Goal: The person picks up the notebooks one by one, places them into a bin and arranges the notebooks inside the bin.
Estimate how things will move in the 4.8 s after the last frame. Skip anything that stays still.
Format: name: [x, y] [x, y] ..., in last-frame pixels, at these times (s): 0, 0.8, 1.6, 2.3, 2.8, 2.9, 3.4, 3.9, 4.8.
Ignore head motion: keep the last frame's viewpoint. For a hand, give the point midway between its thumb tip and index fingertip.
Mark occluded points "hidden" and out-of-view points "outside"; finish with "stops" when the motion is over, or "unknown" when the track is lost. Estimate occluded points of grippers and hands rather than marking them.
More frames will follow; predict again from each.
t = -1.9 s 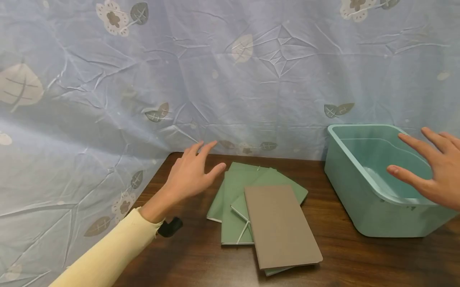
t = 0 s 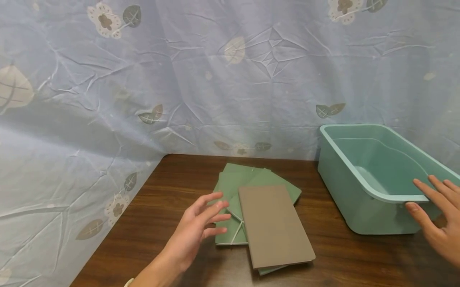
brown notebook: [275, 224] [275, 224] [275, 224] [275, 224] [275, 223] [275, 223] [275, 223] [274, 226] [272, 206]
left hand: [215, 195] [226, 215] [235, 228] [243, 226] [243, 227] [243, 227] [243, 228] [241, 230] [241, 204]
right hand: [398, 185] [401, 190] [406, 190] [405, 190] [403, 190] [402, 190] [397, 193] [399, 192] [405, 193]

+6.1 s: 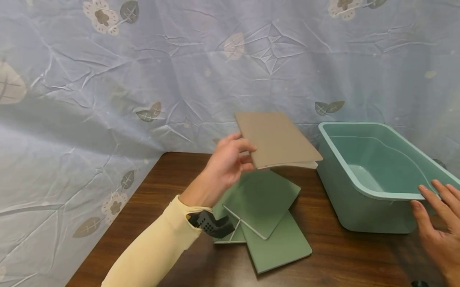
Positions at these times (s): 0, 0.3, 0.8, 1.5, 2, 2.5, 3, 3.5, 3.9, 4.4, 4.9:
brown notebook: [276, 140] [279, 133] [278, 124] [297, 124] [322, 123] [345, 120] [363, 117] [379, 119] [381, 124] [386, 124] [387, 134]
left hand: [246, 140] [245, 133] [250, 124] [269, 124] [293, 122] [315, 120] [329, 116] [345, 121] [349, 125] [351, 124] [344, 119]

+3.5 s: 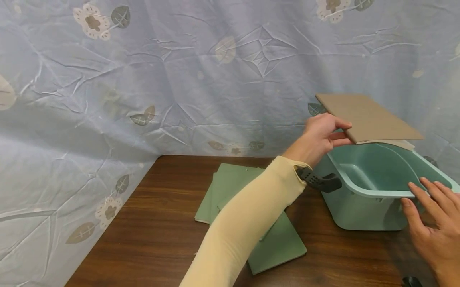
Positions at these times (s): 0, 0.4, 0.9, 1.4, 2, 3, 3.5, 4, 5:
brown notebook: [367, 119] [370, 123] [374, 123] [376, 133] [354, 177] stops
left hand: [335, 121] [339, 124] [341, 124] [335, 119] [328, 115] [344, 130] [318, 136] [287, 141] [231, 150]

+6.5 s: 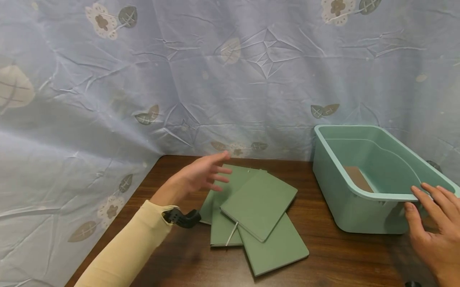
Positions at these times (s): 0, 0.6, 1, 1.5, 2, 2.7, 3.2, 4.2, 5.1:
green notebook with ribbon bookmark: [259, 204] [259, 204] [259, 204] [259, 204] [259, 205] [261, 206] [262, 207] [268, 174] [286, 123]
left hand: [222, 155] [220, 165] [222, 176] [224, 182] [227, 188] [231, 195] [237, 200] [239, 170] [253, 128]

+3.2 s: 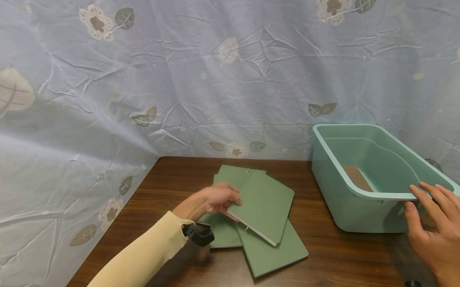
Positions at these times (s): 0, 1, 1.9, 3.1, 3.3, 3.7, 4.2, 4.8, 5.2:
green notebook with ribbon bookmark: [262, 206] [267, 174] [284, 123] [302, 116] [309, 118] [326, 123] [345, 126] [359, 128] [370, 128]
left hand: [236, 200] [237, 170] [251, 128] [271, 124] [277, 126] [294, 130] [314, 133] [330, 133] [338, 133]

